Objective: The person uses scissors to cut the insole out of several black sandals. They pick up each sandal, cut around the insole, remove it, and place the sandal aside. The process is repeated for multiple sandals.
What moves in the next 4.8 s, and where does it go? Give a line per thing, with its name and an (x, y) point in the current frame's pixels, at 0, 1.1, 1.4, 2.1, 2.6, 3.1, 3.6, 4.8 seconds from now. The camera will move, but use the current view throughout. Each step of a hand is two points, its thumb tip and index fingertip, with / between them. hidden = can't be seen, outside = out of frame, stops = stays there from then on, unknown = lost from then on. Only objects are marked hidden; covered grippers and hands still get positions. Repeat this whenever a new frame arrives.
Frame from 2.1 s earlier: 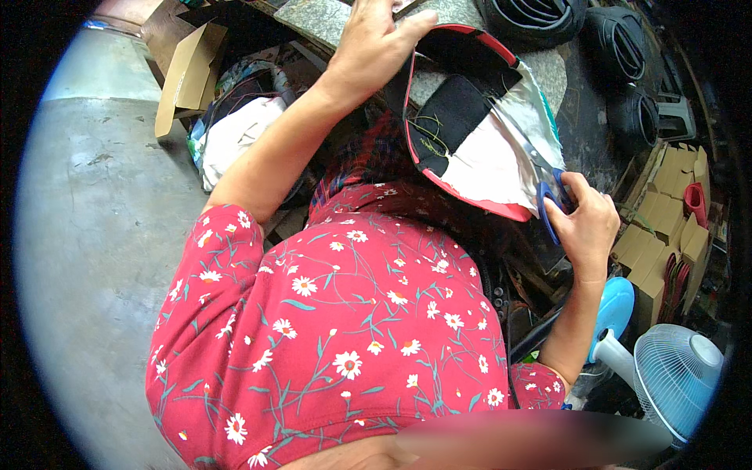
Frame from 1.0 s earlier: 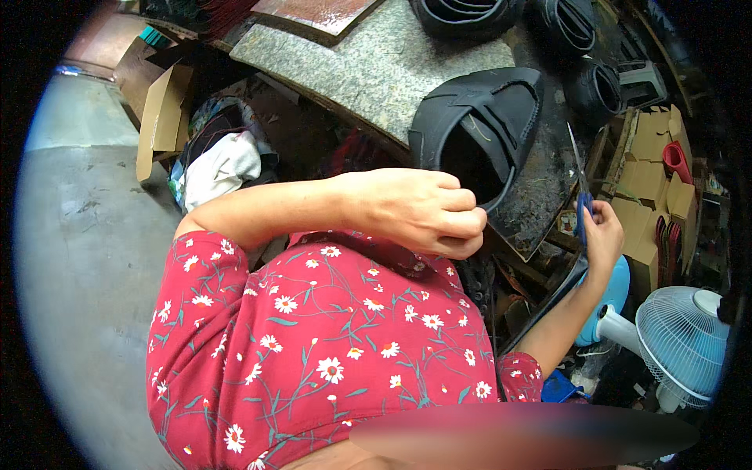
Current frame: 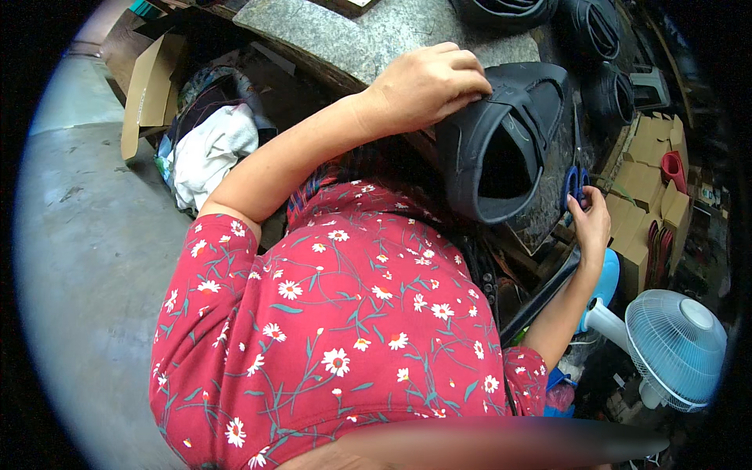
blue-handled scissors: (577, 168) (596, 141) (590, 157) (578, 155) stops
black sandal upper: (503, 139) (509, 132) (509, 132) (509, 132) (514, 135) (671, 102) (599, 16) (591, 16)
left hand: (473, 97)/(490, 86) (482, 68)/(474, 61) (483, 81)/(471, 66) (482, 79)/(464, 63) (478, 88)/(470, 66) (471, 90)/(471, 66) (473, 87)/(469, 68) (474, 77)/(470, 38)
right hand: (571, 195)/(585, 189) (616, 186)/(629, 164) (590, 178)/(600, 179) (584, 30)/(607, 24) (450, 244)/(486, 214) (675, 169)/(696, 167) (578, 34)/(590, 15) (483, 20)/outside

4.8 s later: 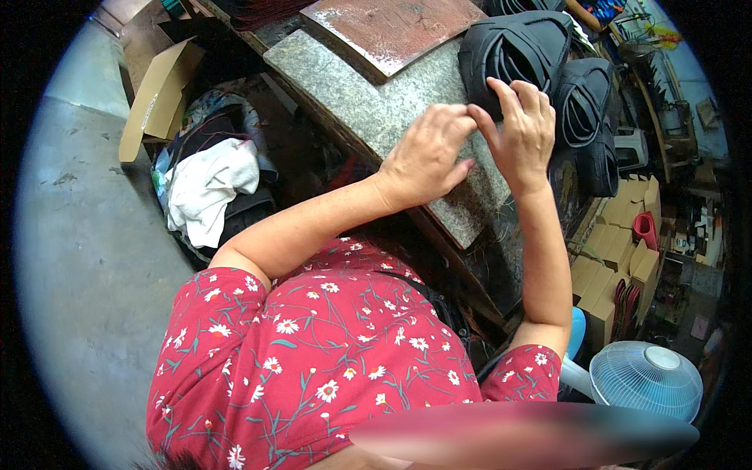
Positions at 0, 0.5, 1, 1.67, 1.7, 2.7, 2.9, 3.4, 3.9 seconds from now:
blue-handled scissors: (545, 230) (545, 230) (545, 230) (548, 230) (548, 231) (523, 220) (524, 214) (533, 224) (544, 179)
black sandal upper: (513, 59) (515, 105) (484, 165) (484, 165) (484, 165) (458, 136) (462, 138) (465, 146) (485, 151)
left hand: (464, 157)/(468, 123) (438, 113)/(430, 81) (446, 211)/(472, 165) (496, 143)/(518, 130) (503, 144)/(525, 131) (538, 98)/(530, 94) (527, 74)/(520, 71) (414, 40)/(398, 52) (433, 130)/(447, 115)
right hand: (481, 105)/(497, 83) (491, 205)/(507, 195) (546, 236)/(557, 222) (534, 246)/(542, 240) (535, 245)/(540, 237) (501, 230)/(511, 226) (505, 226)/(517, 221) (527, 235)/(530, 230) (591, 210)/(599, 174)

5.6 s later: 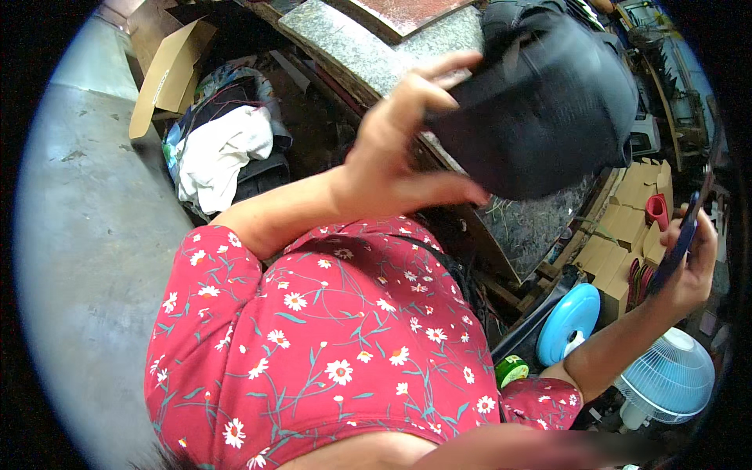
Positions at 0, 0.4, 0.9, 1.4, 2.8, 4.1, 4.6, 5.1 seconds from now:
blue-handled scissors: (693, 211) (641, 232) (509, 190) (551, 180) (544, 177) (540, 199) (549, 208) (546, 202)
black sandal upper: (535, 112) (489, 103) (478, 108) (480, 135) (486, 145) (521, 118) stops
left hand: (466, 210)/(465, 144) (320, 49)/(354, 55) (428, 32)/outside (465, 63)/(471, 59) (512, 73)/(515, 61) (482, 129)/(474, 124) (480, 124)/(478, 116) (484, 119)/(483, 112)
right hand: (672, 208)/(692, 186) (602, 262)/(627, 236) (515, 211)/(528, 199) (549, 211)/(564, 198) (540, 201)/(555, 188) (528, 216)/(540, 204) (537, 231)/(553, 215) (522, 221)/(538, 207)

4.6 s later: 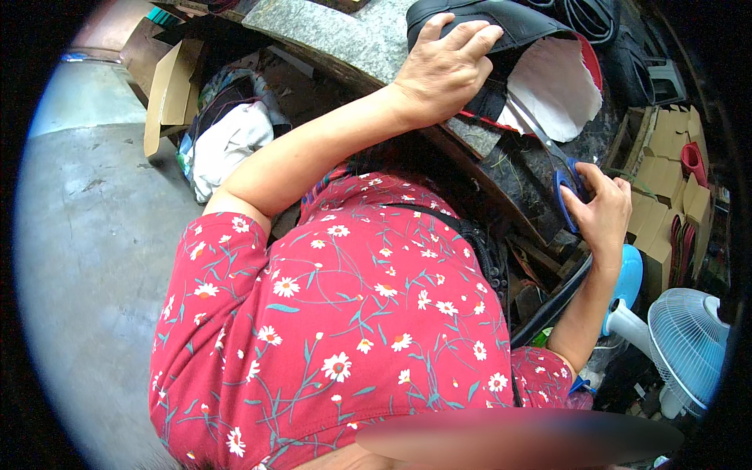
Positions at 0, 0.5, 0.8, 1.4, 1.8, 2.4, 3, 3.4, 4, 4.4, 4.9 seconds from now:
blue-handled scissors: (557, 157) (540, 148) (550, 149) (543, 143) (548, 149) (593, 186) (592, 155) (601, 154) stops
black sandal upper: (523, 61) (525, 63) (522, 63) (522, 65) (524, 65) (512, 57) (452, 91) (449, 85) (489, 107) (538, 151) (687, 206)
left hand: (479, 75)/(476, 67) (481, 69)/(480, 62) (480, 71)/(478, 62) (481, 74)/(482, 68) (481, 70)/(482, 63) (453, 137)/(498, 110) (361, 80)/(383, 73) (358, 88)/(381, 76) (435, 143)/(476, 109) (528, 138)/(568, 129) (487, 84)/(489, 44)
right hand: (563, 188)/(579, 168) (545, 177)/(561, 161) (557, 180)/(576, 162) (551, 174)/(567, 154) (554, 184)/(572, 166) (584, 206)/(594, 184) (597, 169)/(605, 167) (499, 169)/(533, 126) (489, 316)/(517, 216) (506, 298)/(530, 230) (682, 349)/(689, 301)

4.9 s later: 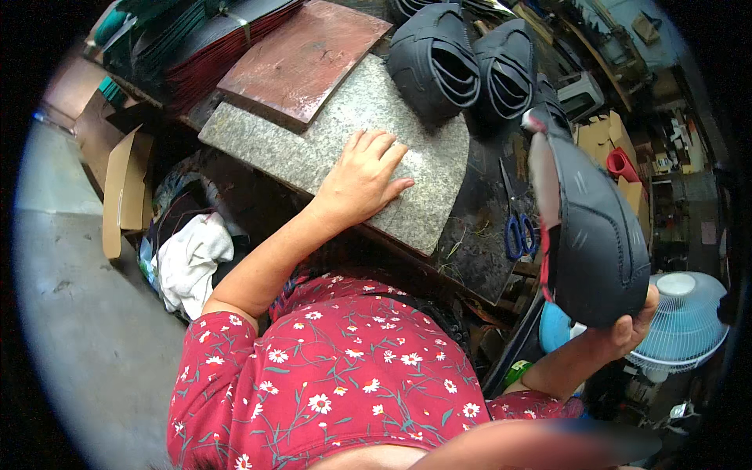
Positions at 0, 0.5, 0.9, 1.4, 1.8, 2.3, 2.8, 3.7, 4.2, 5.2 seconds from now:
blue-handled scissors: (516, 217) (516, 217) (516, 217) (516, 217) (516, 217) (501, 217) (547, 170) (414, 69) (418, 71) (468, 91)
black sandal upper: (590, 223) (442, 186) (436, 210) (414, 218) stops
black sandal upper: (432, 61) (432, 61) (432, 61) (418, 65) (427, 80) (427, 71) (418, 100) (419, 101) (414, 103) (413, 109)
left hand: (407, 181)/(405, 146) (414, 169)/(408, 140) (421, 177)/(408, 153) (405, 158)/(395, 140) (434, 162)/(436, 109) (472, 125)/(444, 92) (400, 59)/(405, 37) (407, 63)/(407, 62) (400, 67)/(398, 67) (382, 66)/(374, 64)
right hand: (624, 325)/(621, 288) (417, 323)/(427, 287) (411, 313)/(431, 277) (441, 105)/(455, 102) (526, 210)/(533, 206) (516, 237)/(529, 227) (567, 198)/(574, 179) (516, 88)/(520, 52) (517, 78)/(511, 47) (542, 111)/(556, 96)

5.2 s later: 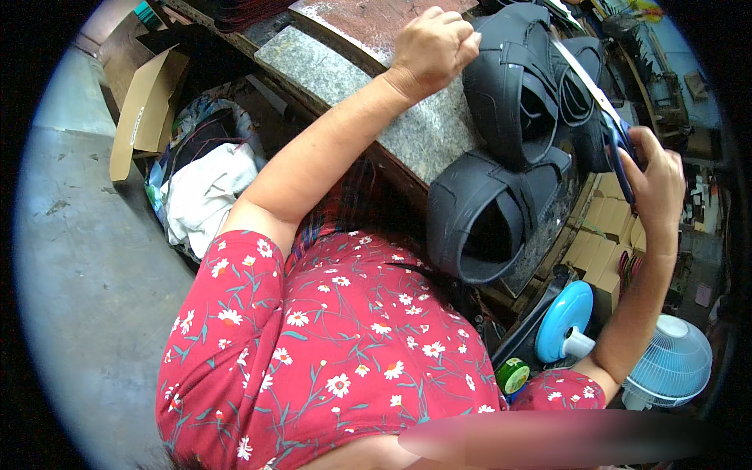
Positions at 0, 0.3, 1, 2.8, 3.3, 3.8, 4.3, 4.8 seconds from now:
blue-handled scissors: (613, 123) (582, 222) hidden (536, 235) (551, 230) (448, 195) (426, 202) (470, 204)
black sandal upper: (491, 214) (491, 214) (470, 234) hidden hidden hidden hidden hidden
black sandal upper: (512, 88) (512, 88) (503, 81) (441, 122) (421, 35) (319, 92) (306, 105) (339, 95)
left hand: (480, 40)/(470, 35) (457, 106)/(449, 99) (448, 173)/(466, 189) (458, 210)/(469, 177) (395, 39)/(380, 5) (292, 124)/(293, 65) (263, 136)/(274, 74) (221, 113)/(273, 71)
right hand: (619, 144)/(634, 136) (578, 228)/(584, 228) (489, 131)/(507, 121) (529, 247)/(540, 242) (531, 244)/(536, 231) (431, 230)/(444, 192) (422, 219)/(437, 205) (464, 224)/(480, 199)

